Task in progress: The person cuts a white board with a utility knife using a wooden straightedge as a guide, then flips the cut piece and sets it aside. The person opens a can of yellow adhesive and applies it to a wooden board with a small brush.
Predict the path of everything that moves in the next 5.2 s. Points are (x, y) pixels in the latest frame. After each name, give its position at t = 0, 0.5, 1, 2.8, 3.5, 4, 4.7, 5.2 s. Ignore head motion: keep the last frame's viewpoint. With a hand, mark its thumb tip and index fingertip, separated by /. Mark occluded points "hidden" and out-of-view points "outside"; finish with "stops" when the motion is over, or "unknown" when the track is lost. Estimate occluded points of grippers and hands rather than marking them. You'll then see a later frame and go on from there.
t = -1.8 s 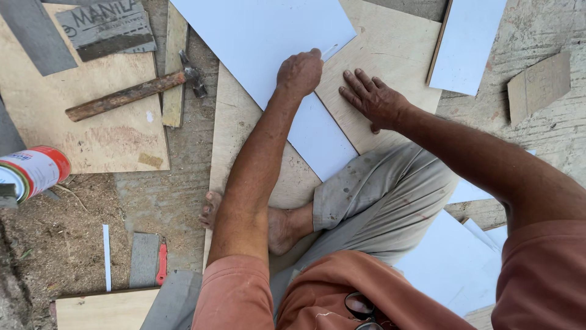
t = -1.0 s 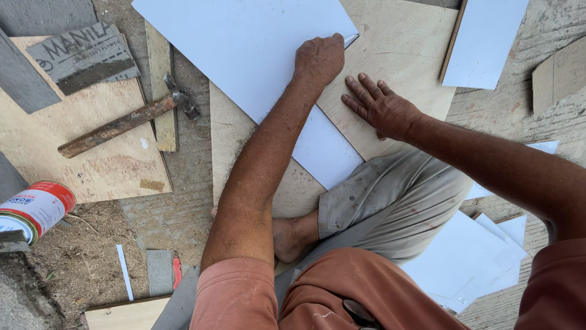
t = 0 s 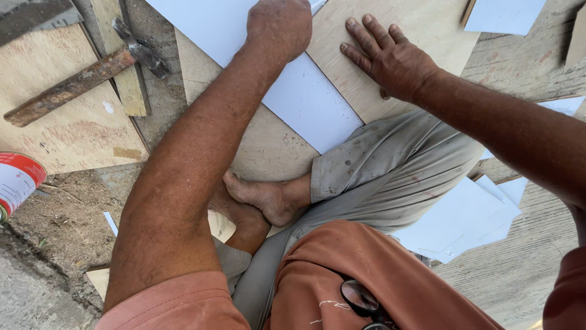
white utility knife: (317, 5) (296, 29) (288, 38) hidden (282, 51) outside (290, 41) (277, 50)
left hand: (295, 25)/(290, 22) (276, 46)/(272, 46) (270, 55)/(266, 54) (318, 9)/(313, 14) (267, 63)/(259, 72) outside/(314, 1) (272, 54)/(270, 59) (271, 63)/(258, 70)
right hand: (387, 95)/(341, 47) (389, 96)/(342, 47) (389, 96)/(343, 47) (385, 101)/(342, 53) (384, 101)/(341, 52) (385, 104)/(341, 55) (384, 102)/(341, 58) (384, 111)/(339, 60)

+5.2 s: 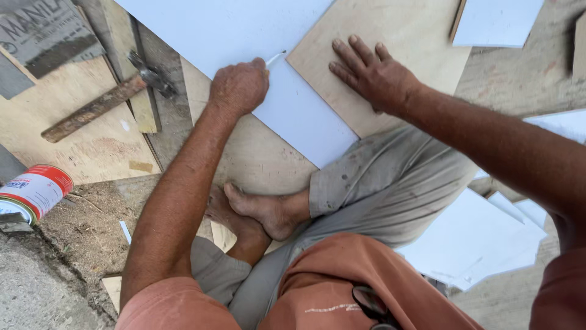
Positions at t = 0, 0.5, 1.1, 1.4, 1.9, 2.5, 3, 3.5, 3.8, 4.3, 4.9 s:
large white L-shaped laminate sheet: (229, 32) (229, 32) (229, 32) (229, 32) (229, 32) (229, 32) (229, 32) (229, 32) (229, 32) (229, 32) (228, 46)
white utility knife: (273, 60) (290, 50) (273, 69) (286, 56) (272, 74) (259, 59) (330, 5) (311, 31) (272, 75) (158, 33) (180, 73)
left hand: (267, 73)/(257, 80) (269, 68)/(267, 77) (266, 82)/(256, 88) (276, 69)/(266, 77) (267, 84)/(260, 87) (258, 74)/(248, 79) (315, 18)/(308, 25) (292, 44)/(288, 52) (264, 88)/(255, 94) (188, 48)/(165, 44) (210, 61)/(189, 62)

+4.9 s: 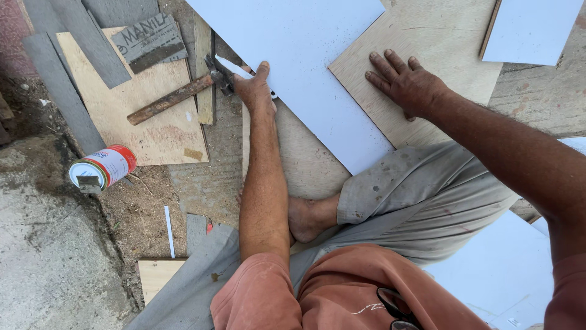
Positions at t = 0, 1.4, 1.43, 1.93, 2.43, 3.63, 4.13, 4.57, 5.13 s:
large white L-shaped laminate sheet: (284, 39) hidden hidden (78, 11) hidden (97, 110) stops
rectangular white laminate piece with gray back: hidden hidden hidden hidden hidden hidden (382, 67) (359, 89) (352, 85)
small rectangular plywood board: (401, 69) (401, 69) (401, 69) (401, 69) (401, 69) (402, 103) (395, 124) (360, 162) (378, 174)
white utility knife: (238, 71) hidden hidden outside hidden (226, 123) stops
right hand: (413, 120)/(366, 73) (411, 122)/(367, 76) (412, 122)/(367, 76) (410, 116)/(365, 72) (410, 123)/(362, 76) (399, 97)/(434, 52) (394, 93)/(394, 78) (364, 122)/(356, 115) (399, 104)/(422, 76)

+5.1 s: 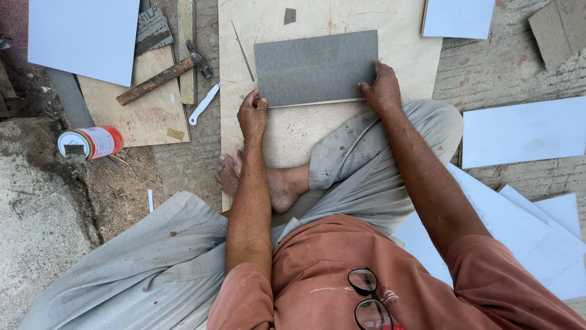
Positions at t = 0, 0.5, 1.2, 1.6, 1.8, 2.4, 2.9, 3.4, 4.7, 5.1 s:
rectangular white laminate piece with gray back: (317, 69) (318, 70) (317, 49) (314, 62) (313, 62) (317, 69) (317, 70) (318, 70) (326, 59) (315, 70)
small rectangular plywood board: (317, 104) (304, 108) (306, 96) (306, 96) (306, 96) (306, 96) hidden hidden hidden hidden
left hand: (265, 97)/(257, 87) (264, 94)/(256, 84) (257, 77)/(250, 68) (246, 86)/(241, 76) (261, 92)/(250, 84) (273, 107)/(259, 86) (269, 107)/(261, 87) (269, 105)/(262, 90) (126, 85)/(80, 68) (116, 172)/(61, 170)
right hand: (361, 85)/(379, 60) (362, 87)/(379, 65) (379, 61)/(394, 35) (389, 78)/(387, 62) (378, 77)/(389, 52) (371, 101)/(381, 66) (377, 97)/(379, 69) (377, 97)/(378, 71) (362, 96)/(386, 56) (357, 87)/(380, 53)

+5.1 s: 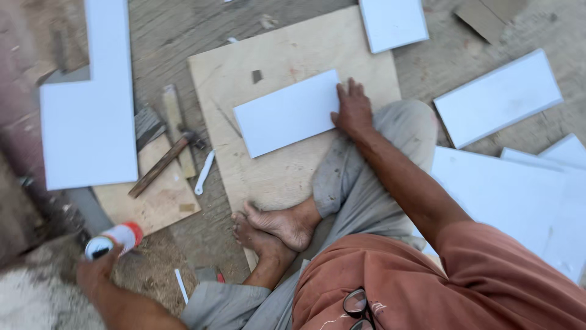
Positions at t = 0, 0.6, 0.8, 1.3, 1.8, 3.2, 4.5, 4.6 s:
rectangular white laminate piece with gray back: (291, 113) (288, 115) (289, 114) (290, 116) (289, 117) (294, 112) (380, 49) (388, 43)
red and white adhesive can: (117, 240) (116, 226) (112, 179) (221, 86) stops
round white can lid: (99, 248) (93, 227) (90, 180) (211, 79) stops
small gray adhesive spreader: (100, 253) (92, 205) (89, 188) (209, 84) stops
left hand: (143, 260)/(94, 275) (113, 224)/(51, 228) (116, 192)/(48, 184) (225, 99)/(185, 61) (218, 105)/(181, 92) (258, 146)/(248, 140) (234, 123)/(226, 113) (236, 138)/(229, 130)
right hand: (332, 114)/(340, 81) (322, 119)/(325, 91) (317, 117)/(318, 89) (313, 117)/(313, 91) (316, 115)/(324, 84) (335, 97)/(341, 79) unknown

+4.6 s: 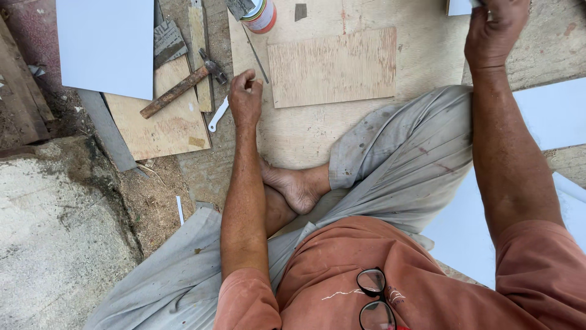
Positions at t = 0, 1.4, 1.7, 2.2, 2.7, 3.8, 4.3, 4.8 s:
rectangular white laminate piece with gray back: (477, 4) (449, 16) stops
round white can lid: (252, 6) (252, 6) (252, 6) (252, 6) (252, 6) outside outside outside
small gray adhesive spreader: (240, 7) (240, 7) (240, 7) (242, 5) outside outside stops
left hand: (261, 80)/(254, 70) (282, 91)/(272, 79) (241, 47)/(239, 45) (238, 21)/(227, 15) (239, 13)/(228, 8) outside/(227, 3) outside/(232, 2) outside
right hand: (477, 10)/(463, 2) (389, 54)/(406, 24) (390, 44)/(399, 19) (383, 45)/(386, 23) (264, 49)/outside (252, 13)/outside (250, 12)/outside outside

